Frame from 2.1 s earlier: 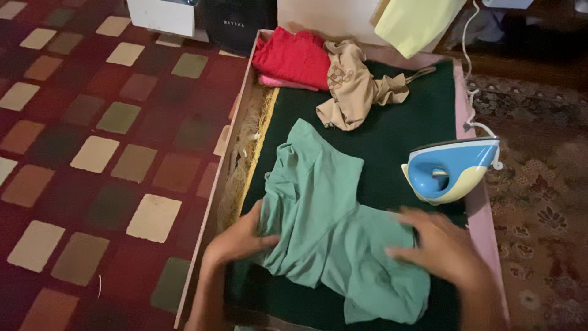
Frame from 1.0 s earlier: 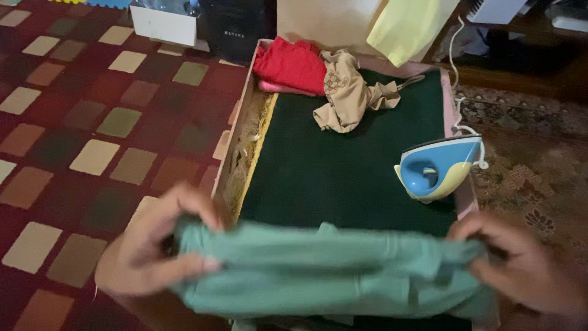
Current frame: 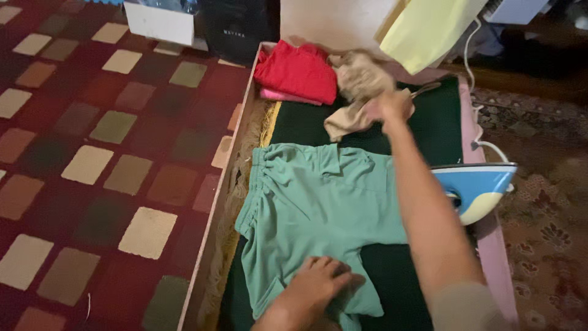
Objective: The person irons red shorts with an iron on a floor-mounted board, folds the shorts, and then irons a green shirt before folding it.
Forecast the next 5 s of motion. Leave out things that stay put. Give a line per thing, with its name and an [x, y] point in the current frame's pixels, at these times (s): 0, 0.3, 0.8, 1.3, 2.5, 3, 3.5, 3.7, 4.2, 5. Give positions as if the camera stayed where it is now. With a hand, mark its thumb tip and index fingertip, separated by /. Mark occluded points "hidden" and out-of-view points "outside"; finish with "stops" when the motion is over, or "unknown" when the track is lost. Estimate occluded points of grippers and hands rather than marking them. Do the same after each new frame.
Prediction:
mint green shorts: [317, 216] [314, 230] stops
blue and cream iron: [473, 190] [473, 190] [473, 190] [404, 232] [398, 201] [399, 211] [395, 214] [360, 212] [361, 216] [327, 205]
beige printed garment: [365, 90] [391, 70] [396, 85] stops
left hand: [337, 298]/[366, 275] [341, 303]/[364, 283] [295, 188]/[297, 164] [354, 201]/[354, 172] [355, 208]/[352, 175] [349, 192]/[351, 163] [291, 185]/[274, 151] [273, 189]/[241, 159] [254, 202]/[236, 175] [287, 219]/[272, 193]
right hand: [390, 91]/[388, 97] [378, 90]/[418, 68] [440, 205]/[493, 213] [386, 199]/[393, 173] [388, 170]/[399, 153] [401, 185]/[414, 167] [394, 197]/[394, 176] [352, 201]/[351, 180] [353, 207]/[350, 183] [318, 200]/[317, 177]

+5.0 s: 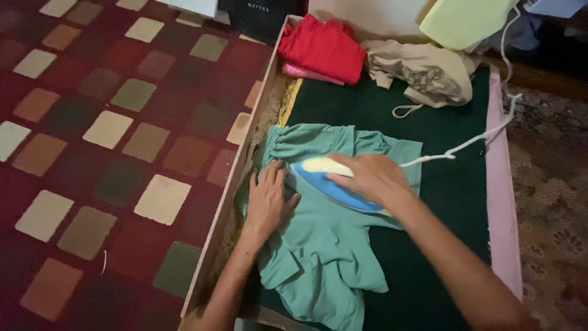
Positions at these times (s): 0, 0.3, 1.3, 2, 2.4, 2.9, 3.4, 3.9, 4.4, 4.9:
blue and cream iron: [340, 184] [355, 187] [331, 167] [333, 182] [333, 168] [379, 187] [408, 193] [413, 176] [410, 171] [407, 172]
left hand: [298, 198]/[286, 171] [298, 196]/[290, 172] [298, 185]/[290, 158] [301, 171]/[294, 136] [303, 177]/[295, 139] [345, 162]/[340, 129] [346, 165]/[337, 129] [344, 165]/[328, 128] stops
right hand: [331, 180]/[332, 158] [350, 180]/[350, 162] [323, 154]/[334, 137] [327, 161]/[337, 144] [328, 149]/[337, 131] [382, 164]/[391, 145] [411, 171]/[422, 155] [418, 149]/[433, 138] [416, 146]/[431, 137] [413, 148]/[427, 139]

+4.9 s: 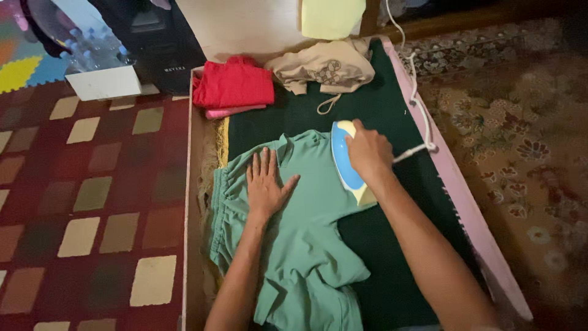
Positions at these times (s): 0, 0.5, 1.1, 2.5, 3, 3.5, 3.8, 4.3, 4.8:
blue and cream iron: [351, 162] [341, 165] [329, 168] [279, 208] [253, 211] [244, 218] [240, 206] [249, 195] [249, 192]
left hand: [297, 176]/[270, 150] [298, 178]/[271, 152] [296, 177]/[267, 152] [256, 196]/[242, 174] [231, 205]/[226, 180] [238, 205]/[226, 185] [240, 204]/[231, 181] [245, 204]/[240, 180] [242, 205]/[237, 181]
right hand: [346, 139]/[356, 126] [340, 144]/[349, 126] [331, 140]/[341, 122] [317, 189]/[315, 169] [298, 205]/[290, 185] [304, 206]/[292, 185] [263, 191]/[259, 168] [251, 174]/[253, 153] [249, 168]/[255, 149]

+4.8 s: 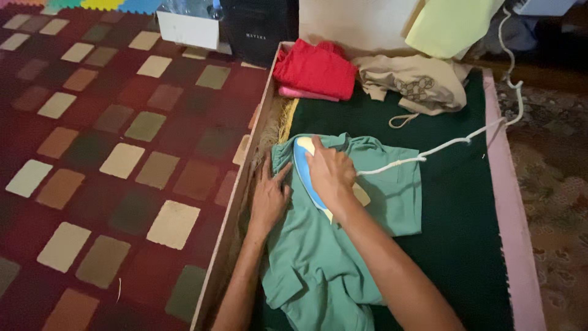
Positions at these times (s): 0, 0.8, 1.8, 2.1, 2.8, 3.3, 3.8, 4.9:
mint green shorts: [323, 228] [323, 228] [323, 228] [323, 228] [323, 228] [333, 211] [365, 184] [344, 152]
blue and cream iron: [317, 177] [340, 199] [487, 135] [485, 158] [485, 165] stops
left hand: [286, 187]/[289, 163] [287, 188]/[289, 166] [281, 215]/[281, 183] [257, 261]/[265, 224] [262, 268]/[275, 244] [275, 240]/[284, 221] [299, 149]/[289, 134] [281, 168]/[268, 158]
right hand: [306, 155]/[317, 138] [342, 182]/[349, 161] [494, 137]/[529, 122] [469, 176]/[499, 171] [428, 213]/[471, 206] [356, 310]/[357, 291] [424, 157]/[456, 127] [417, 93]/[412, 84]

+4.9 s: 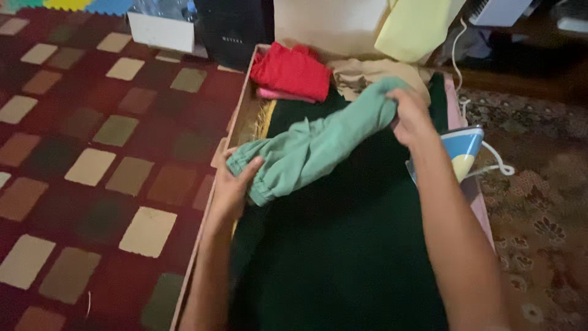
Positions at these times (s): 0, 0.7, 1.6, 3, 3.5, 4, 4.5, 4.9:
mint green shorts: [322, 145] [329, 193] [321, 185] stops
blue and cream iron: [457, 154] [457, 154] [457, 154] [343, 193] [361, 196] [377, 196] [369, 201] [361, 165]
left hand: [260, 163]/[247, 153] [292, 240]/[281, 231] [310, 247]/[302, 209] [317, 208]/[326, 184] [333, 251]/[321, 201] [332, 248]/[319, 201] [330, 246]/[316, 198] [319, 247]/[302, 207]
right hand: [389, 91]/[385, 82] [371, 145]/[377, 133] [428, 178]/[473, 183] [348, 170]/[349, 152] [369, 175]/[371, 158] [383, 175]/[384, 156] [377, 177]/[381, 156] [363, 140]/[376, 137]

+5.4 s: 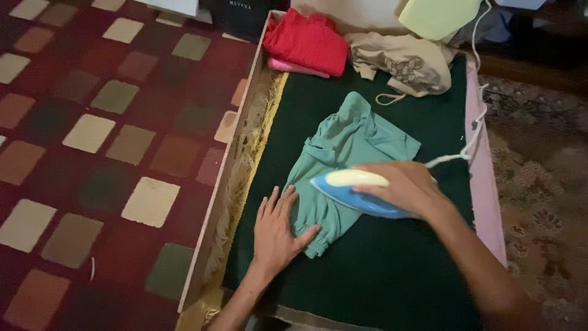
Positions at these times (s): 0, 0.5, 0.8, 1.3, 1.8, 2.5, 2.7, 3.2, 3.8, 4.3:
mint green shorts: [342, 165] [342, 165] [342, 165] [342, 165] [342, 165] [342, 165] [342, 165] [342, 165] [414, 154] [386, 146]
blue and cream iron: [363, 191] [354, 189] [349, 180] [355, 216] [342, 214] [429, 153] [398, 182] [469, 152] [477, 205] [480, 203]
left hand: [317, 227]/[295, 194] [317, 232]/[282, 189] [316, 232]/[282, 187] [315, 229]/[282, 186] [311, 229]/[285, 188] [311, 235]/[296, 198] [311, 236]/[294, 202] [283, 250]/[296, 209] [373, 161]/[384, 122] [352, 149]/[328, 112]
right hand: [359, 191]/[357, 168] [345, 190]/[346, 169] [338, 187]/[337, 164] [341, 209]/[341, 188] [333, 210]/[336, 187] [418, 127]/[434, 116] [398, 164]/[409, 154] [473, 164]/[499, 153] [484, 224]/[491, 221] [490, 220]/[492, 219]

